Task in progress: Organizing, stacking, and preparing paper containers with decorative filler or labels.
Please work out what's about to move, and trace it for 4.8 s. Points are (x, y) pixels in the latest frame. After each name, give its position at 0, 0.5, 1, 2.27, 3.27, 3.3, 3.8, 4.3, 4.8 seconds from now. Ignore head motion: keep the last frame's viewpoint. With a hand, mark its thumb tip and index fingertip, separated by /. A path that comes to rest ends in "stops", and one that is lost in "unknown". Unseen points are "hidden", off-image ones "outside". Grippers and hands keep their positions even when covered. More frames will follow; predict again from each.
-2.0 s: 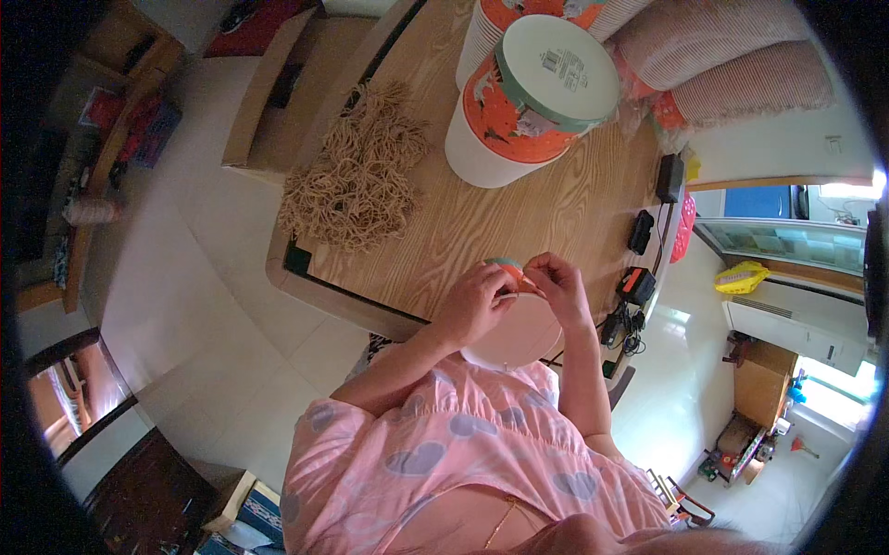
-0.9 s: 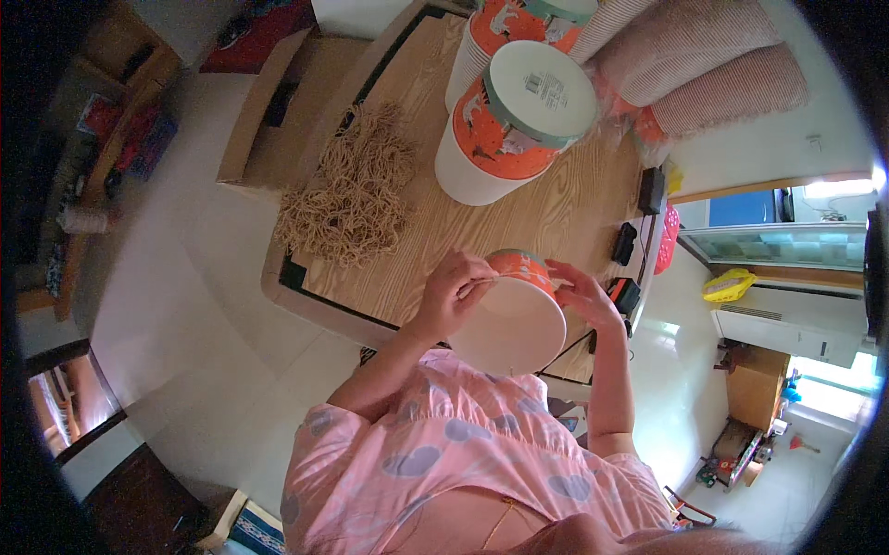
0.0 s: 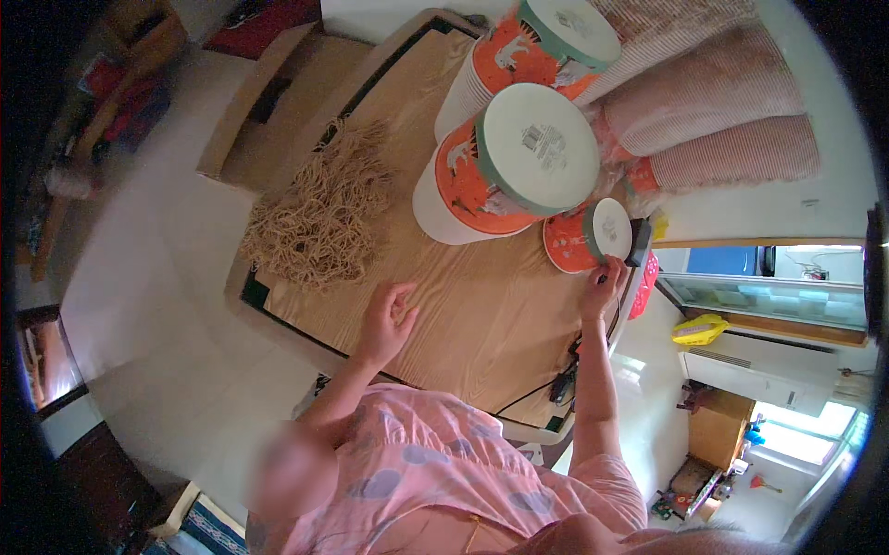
orange paper bucket with green band: (515, 158) (515, 158) (526, 157) (521, 160) (539, 148) (547, 147) (498, 348) (465, 371) (451, 343)
left hand: (415, 310)/(411, 287) (424, 304)/(422, 285) (482, 150)/(471, 120) (452, 167)/(447, 149) (463, 211)/(453, 214) (463, 210)/(453, 214) (433, 303)/(447, 263) (425, 338)/(426, 307) (402, 313)/(394, 318)
right hand: (602, 269)/(607, 258) (581, 289)/(600, 279) (589, 194)/(599, 162) (566, 208)/(585, 182) (586, 204)/(600, 188) (602, 202)/(618, 185) (577, 343)/(572, 335) (516, 351)/(502, 343) (501, 339)/(501, 319)

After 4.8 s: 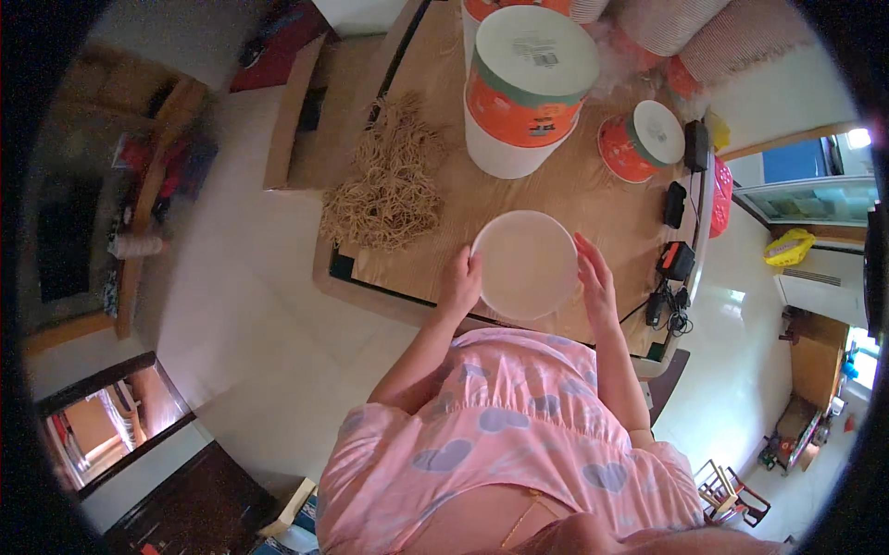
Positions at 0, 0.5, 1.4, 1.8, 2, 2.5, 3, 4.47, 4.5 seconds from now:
strand of tan twine: hidden hidden (441, 211) (484, 244) (480, 221) (495, 289) (484, 310) (503, 297) (503, 300)
left hand: (478, 252)/(472, 261) (430, 230)/(424, 226) (444, 214)/(438, 208) (472, 269)/(474, 258) (418, 250)/(418, 243) (492, 266)/(513, 271) (491, 242)/(510, 253) (492, 319)/(482, 261) (488, 326)/(481, 272)
right hand: (577, 257)/(574, 239) (583, 261)/(591, 237) (568, 274)/(551, 266) (531, 216)/(511, 221) (562, 185)/(539, 194) (495, 309)/(490, 321) (498, 362)/(496, 363) (516, 295)/(519, 281) (521, 301)/(524, 287)

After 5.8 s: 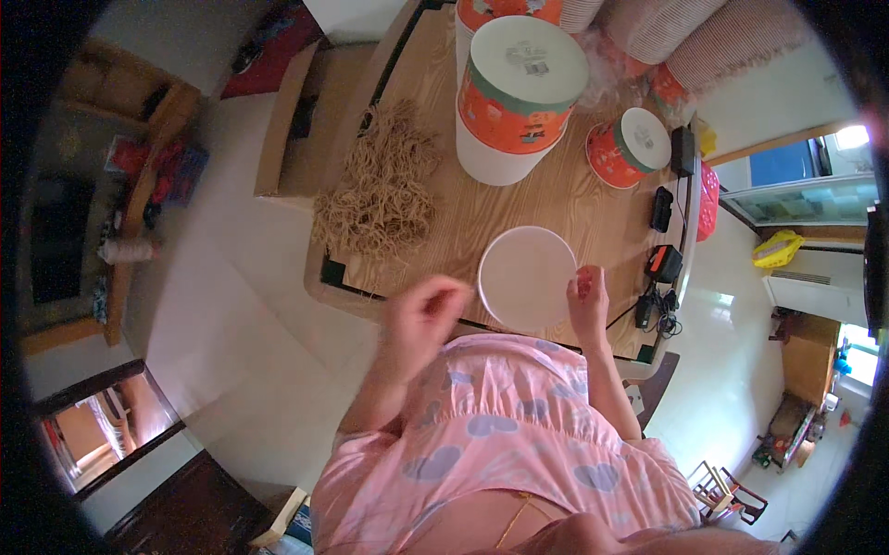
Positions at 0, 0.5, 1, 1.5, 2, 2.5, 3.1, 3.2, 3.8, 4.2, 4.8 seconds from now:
orange paper bucket with green band: (528, 277) (524, 274) (524, 274) (524, 277) (522, 279) (521, 278) (522, 280) (522, 279) (520, 278) (530, 291) (532, 308)
strand of tan twine: (479, 294) (549, 278) (558, 270) (552, 251) (554, 252) (554, 251) (553, 247) (553, 246) (556, 241) (543, 238) (537, 248)
left hand: (458, 296)/(458, 292) (545, 285)/(546, 285) (555, 273)/(553, 270) (552, 252)/(547, 251) (549, 253)/(544, 251) (549, 252)/(546, 251) (550, 251)/(546, 249) (549, 251)/(546, 247) (550, 266)/(545, 244) (532, 241)/(532, 241) (532, 251)/(529, 249)
right hand: (575, 285)/(582, 273) (556, 287)/(553, 273) (565, 271)/(563, 277) (573, 248)/(568, 237) (570, 254)/(563, 243) (569, 253)/(563, 242) (564, 241)/(555, 240) (562, 241)/(553, 240) (561, 239)/(559, 243) (557, 235)/(555, 236) (544, 235)/(543, 238)

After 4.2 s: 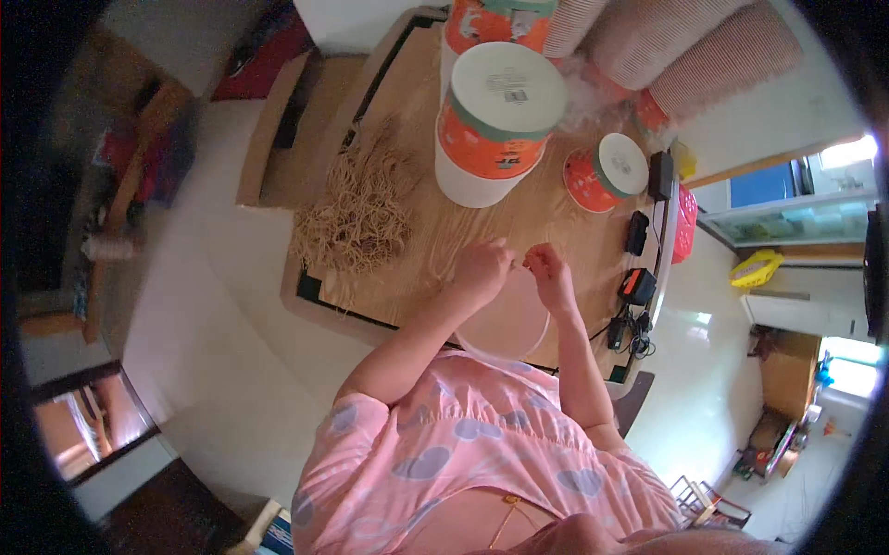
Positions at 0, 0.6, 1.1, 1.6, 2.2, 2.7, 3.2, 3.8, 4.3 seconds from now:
strand of tan twine: (518, 259) (512, 269) (502, 266) (495, 276) (491, 274) (492, 276) (487, 276) stops
left hand: (507, 263)/(507, 263) (506, 272)/(503, 270) (501, 271)/(499, 269) (487, 280)/(484, 273) (489, 285)/(486, 278) (485, 272)/(489, 275) (479, 269)/(485, 271) (481, 272)/(489, 273) (483, 276)/(479, 271)
right hand: (532, 257)/(530, 258) (519, 257)/(518, 259) (506, 261)/(509, 267) (512, 266)/(512, 266) (499, 271)/(499, 268) (500, 276)/(502, 273) (500, 285)/(494, 274) (503, 288)/(494, 274) (497, 271)/(496, 256)

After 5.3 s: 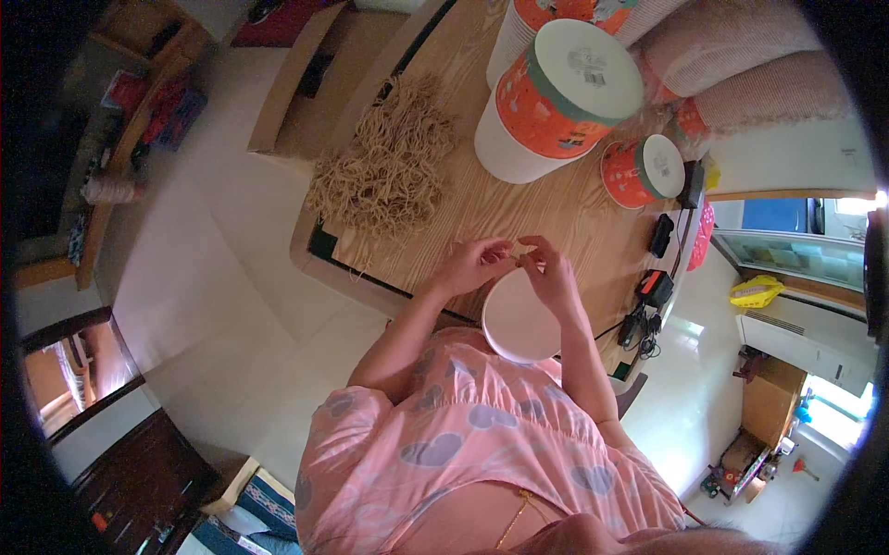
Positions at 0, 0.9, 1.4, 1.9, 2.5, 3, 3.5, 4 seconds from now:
left hand: (509, 261)/(508, 248) (515, 263)/(513, 257) (506, 257)/(507, 244) (508, 258)/(508, 253) (509, 246)/(507, 244) (512, 257)/(508, 254) (520, 244)/(517, 243) (521, 240)/(518, 237)

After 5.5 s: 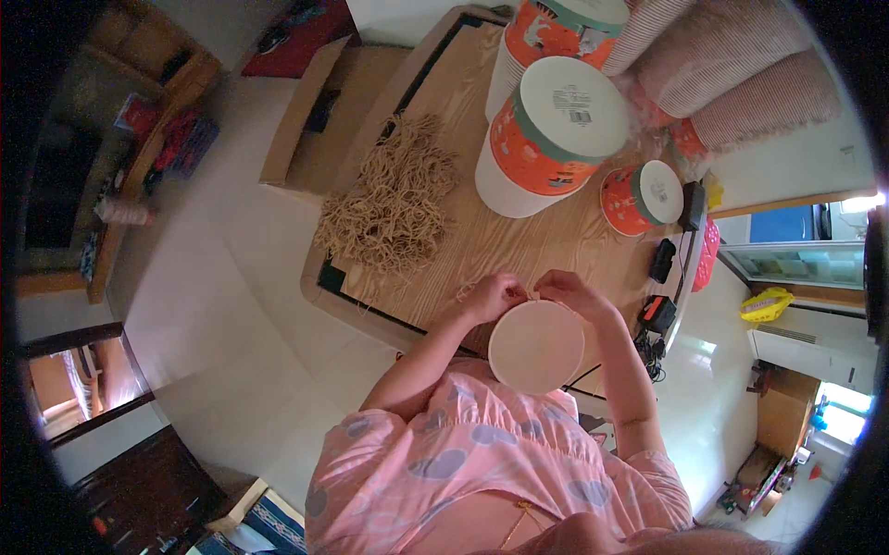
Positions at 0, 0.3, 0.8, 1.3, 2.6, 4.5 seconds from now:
orange paper bucket with green band: (535, 344) (535, 344) (534, 343) (549, 325) (524, 308) (524, 308)
strand of tan twine: (532, 294) (534, 291) (530, 289) (507, 259) (517, 315) (564, 294)
left hand: (524, 301)/(521, 298) (524, 295)/(524, 289) (517, 285)/(515, 282) (458, 244)/(460, 243) (527, 308)/(526, 299) (559, 295)/(556, 292)
right hand: (540, 294)/(537, 293) (542, 294)/(540, 295) (544, 293)/(545, 298) (600, 325)/(598, 331) (554, 323)/(565, 301) (571, 292)/(570, 296)

